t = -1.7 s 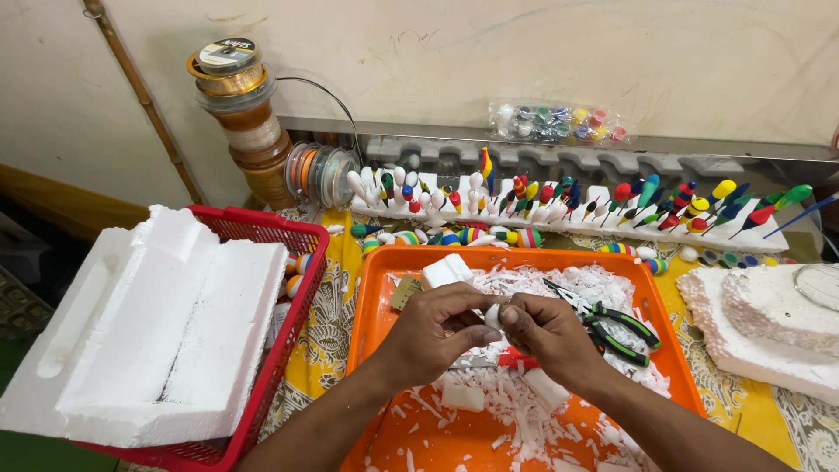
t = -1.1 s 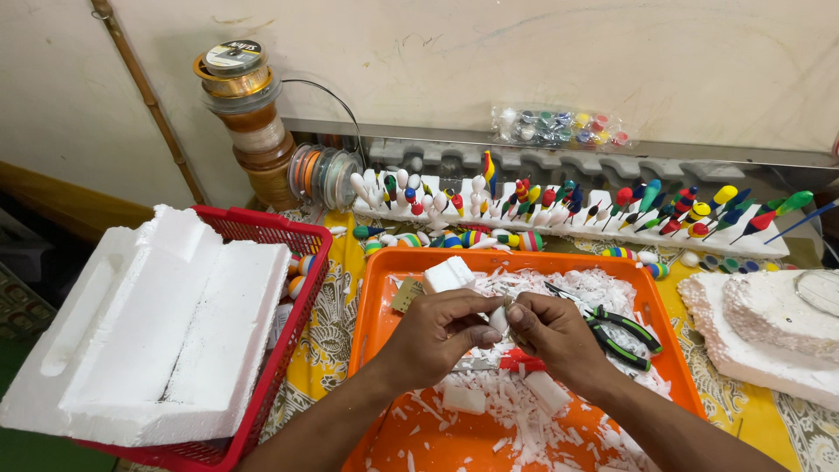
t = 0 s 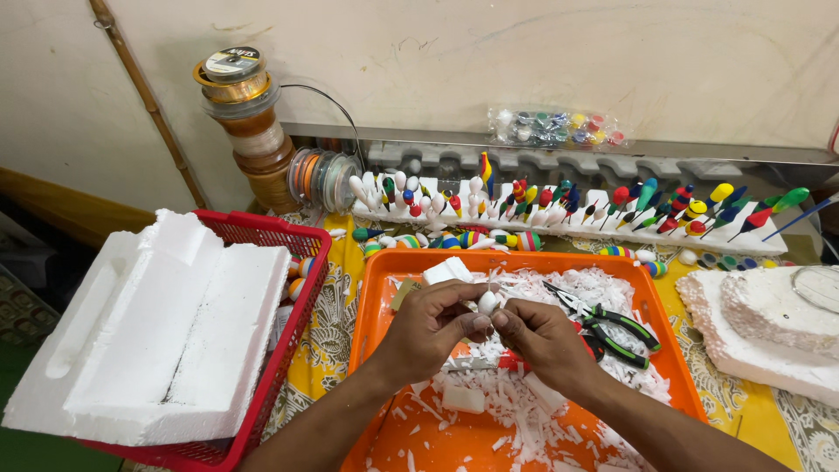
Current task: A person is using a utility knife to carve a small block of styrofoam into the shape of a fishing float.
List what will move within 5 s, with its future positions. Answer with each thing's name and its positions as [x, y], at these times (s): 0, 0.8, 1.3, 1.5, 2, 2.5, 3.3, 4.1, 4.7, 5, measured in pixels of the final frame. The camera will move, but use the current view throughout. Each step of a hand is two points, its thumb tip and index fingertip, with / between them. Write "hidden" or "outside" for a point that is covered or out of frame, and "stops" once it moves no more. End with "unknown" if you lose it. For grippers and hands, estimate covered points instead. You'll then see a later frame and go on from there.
small white styrofoam float on a thin stick: [488, 303] [489, 309] [492, 319] [492, 321] [491, 314] [491, 315] [500, 319] [495, 320] [499, 330] [499, 332]
small folded strip of sandpaper: [499, 302] [501, 302] [503, 307] [503, 304] [503, 305] [501, 303] [494, 323] [495, 331] [499, 337] [504, 336]
left hand: [486, 321]/[493, 293] [486, 323]/[495, 297] [494, 334]/[500, 309] [495, 338]/[500, 311] [493, 332]/[494, 306] [489, 328]/[499, 303] [495, 338]/[503, 311] [499, 338]/[499, 311] [490, 346]/[506, 326] [489, 346]/[508, 330]
right hand: [494, 316]/[512, 343] [498, 311]/[513, 342] [508, 308]/[519, 337] [504, 310]/[510, 340] [503, 312]/[513, 344] [502, 310]/[513, 344] [498, 329]/[521, 344] [498, 331]/[519, 343] [506, 341]/[526, 346] [509, 333]/[529, 343]

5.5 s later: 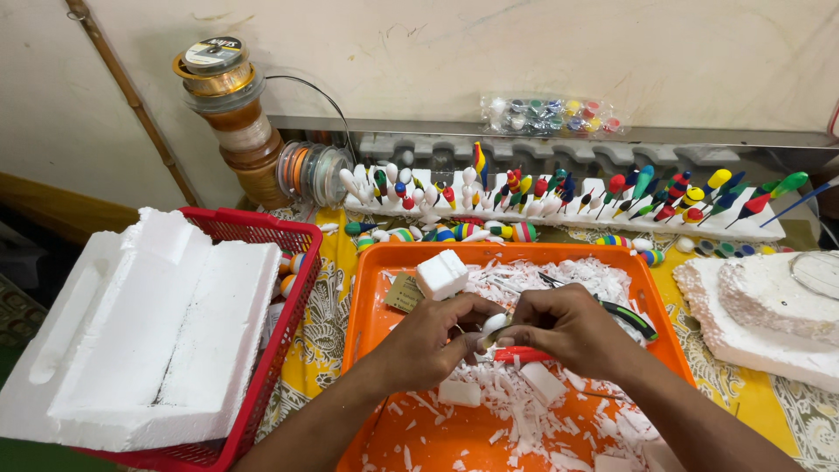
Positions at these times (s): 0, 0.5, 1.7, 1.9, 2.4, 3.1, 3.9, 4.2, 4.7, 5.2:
small folded strip of sandpaper: [490, 340] [489, 339] [484, 335] [500, 321] [491, 337] [506, 323] [505, 324] [493, 347] [501, 320] [501, 323]
left hand: [484, 339]/[502, 320] [477, 340]/[502, 319] [488, 344]/[492, 319] [491, 344]/[493, 316] [487, 341]/[489, 315] [498, 355]/[491, 322] [498, 356]/[488, 324] [489, 350]/[487, 327] [493, 347]/[478, 317] [496, 351]/[486, 320]
right hand: [500, 339]/[517, 343] [498, 333]/[520, 337] [496, 331]/[517, 337] [510, 321]/[527, 327] [500, 335]/[521, 339] [507, 322]/[532, 330] [505, 319]/[536, 326] [499, 342]/[526, 343] [499, 350]/[528, 348] [505, 328]/[522, 333]

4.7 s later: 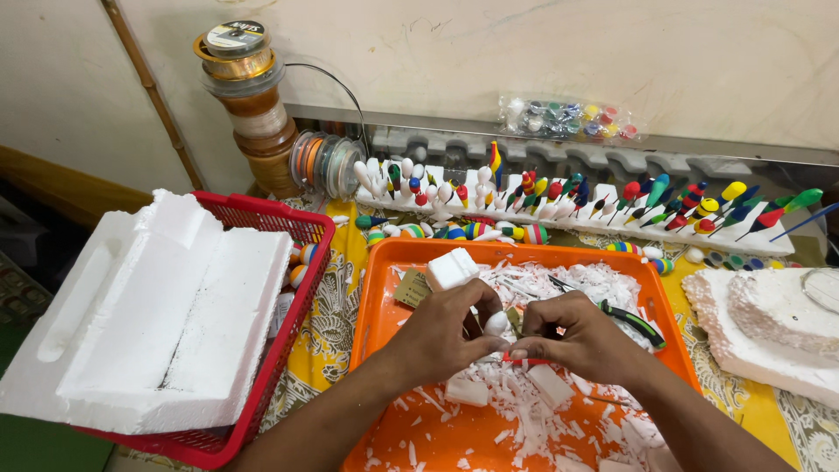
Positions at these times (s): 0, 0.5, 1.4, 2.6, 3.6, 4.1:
small folded strip of sandpaper: [514, 321] [513, 324] [505, 333] [509, 330] [505, 337] [514, 321]
left hand: [505, 348]/[492, 316] [509, 352]/[499, 320] [505, 343]/[495, 316] [501, 332]/[507, 313] [498, 343]/[507, 330] [504, 340]/[507, 319]
right hand: [511, 350]/[540, 350] [516, 329]/[533, 335] [513, 333]/[523, 337] [515, 327]/[529, 339] [508, 337]/[518, 338] [519, 321]/[536, 328]

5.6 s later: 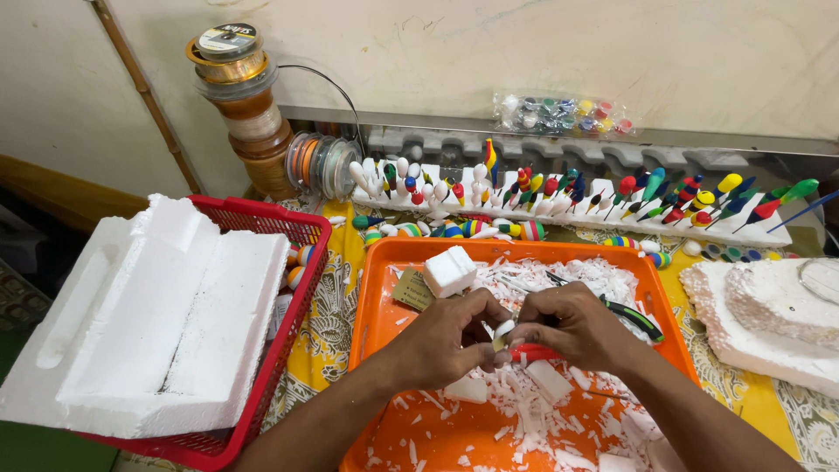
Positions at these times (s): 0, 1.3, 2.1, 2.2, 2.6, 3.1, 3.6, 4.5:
small folded strip of sandpaper: [499, 344] [493, 334] [508, 319] [510, 325] [506, 340] [495, 351] [491, 346] [519, 329]
left hand: [506, 356]/[501, 328] [513, 352]/[485, 321] [513, 360]/[490, 331] [514, 358]/[487, 327] [504, 355]/[492, 331] [494, 347]/[494, 331] [495, 348]/[498, 333] [497, 348]/[505, 333]
right hand: [508, 337]/[524, 338] [506, 333]/[518, 338] [515, 316]/[528, 319] [510, 330]/[527, 332] [512, 338]/[531, 337] [504, 347]/[523, 347] [503, 340]/[521, 340] [525, 311]/[545, 317]

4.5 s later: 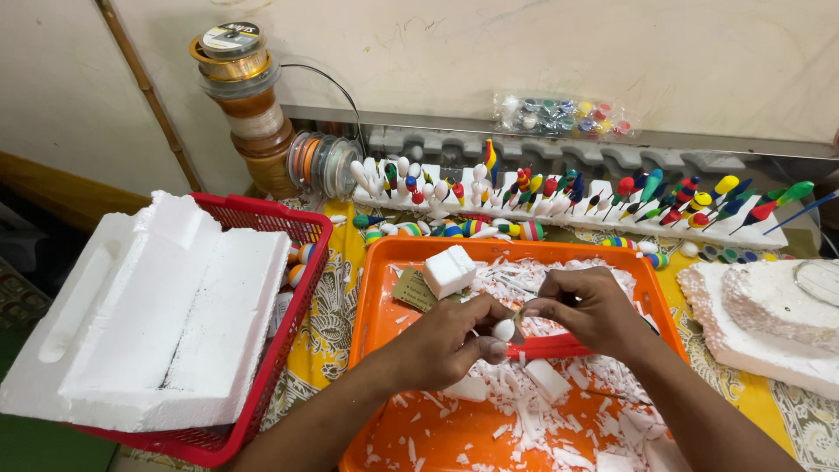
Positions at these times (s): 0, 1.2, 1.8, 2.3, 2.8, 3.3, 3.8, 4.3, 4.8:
small folded strip of sandpaper: [518, 326] [495, 334] [510, 320] [494, 329] [492, 329] [508, 326] [508, 325] [509, 333] [501, 334]
left hand: [496, 345]/[505, 330] [504, 343]/[498, 318] [503, 342]/[496, 316] [500, 344]/[496, 321] [498, 340]/[493, 316] [494, 338]/[499, 321] [487, 326]/[493, 312] [492, 336]/[502, 317] [489, 340]/[505, 322]
right hand: [524, 309]/[544, 315] [502, 327]/[523, 332] [512, 322]/[527, 329] [506, 327]/[521, 334] [499, 329]/[519, 338] [509, 323]/[532, 334] [500, 354]/[524, 363] [514, 340]/[539, 348] [509, 333]/[515, 338]

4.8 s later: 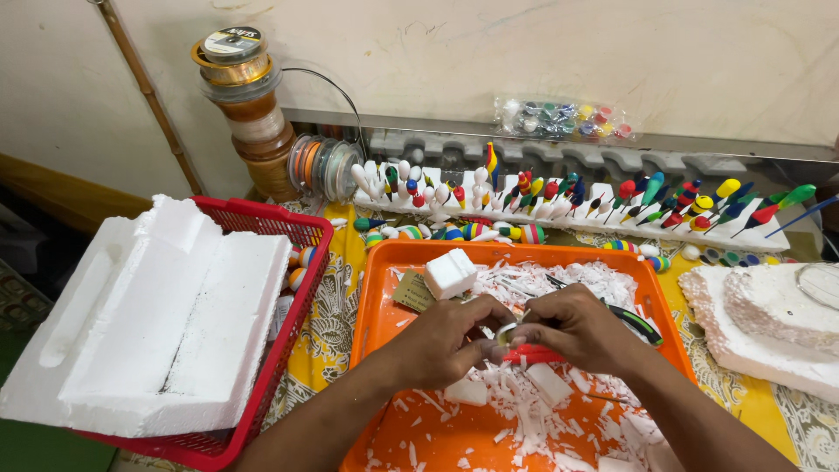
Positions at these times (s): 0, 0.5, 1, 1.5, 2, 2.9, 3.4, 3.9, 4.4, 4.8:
small folded strip of sandpaper: [503, 338] [519, 325] [506, 342] [522, 329] [501, 344] [499, 343] [500, 345] [512, 324] [509, 324] [485, 342]
left hand: [492, 345]/[507, 327] [496, 339]/[510, 323] [495, 346]/[505, 329] [494, 345]/[507, 332] [492, 338]/[509, 324] [506, 349]/[505, 330] [508, 349]/[498, 330] [505, 348]/[490, 328] [504, 345]/[487, 326] [502, 341]/[487, 329]
right hand: [511, 337]/[517, 343] [522, 329]/[556, 338] [513, 338]/[529, 339] [521, 334]/[554, 338] [516, 344]/[536, 344] [504, 345]/[522, 346] [508, 341]/[511, 344] [512, 325]/[535, 336] [511, 325]/[540, 340] [498, 343]/[503, 344]

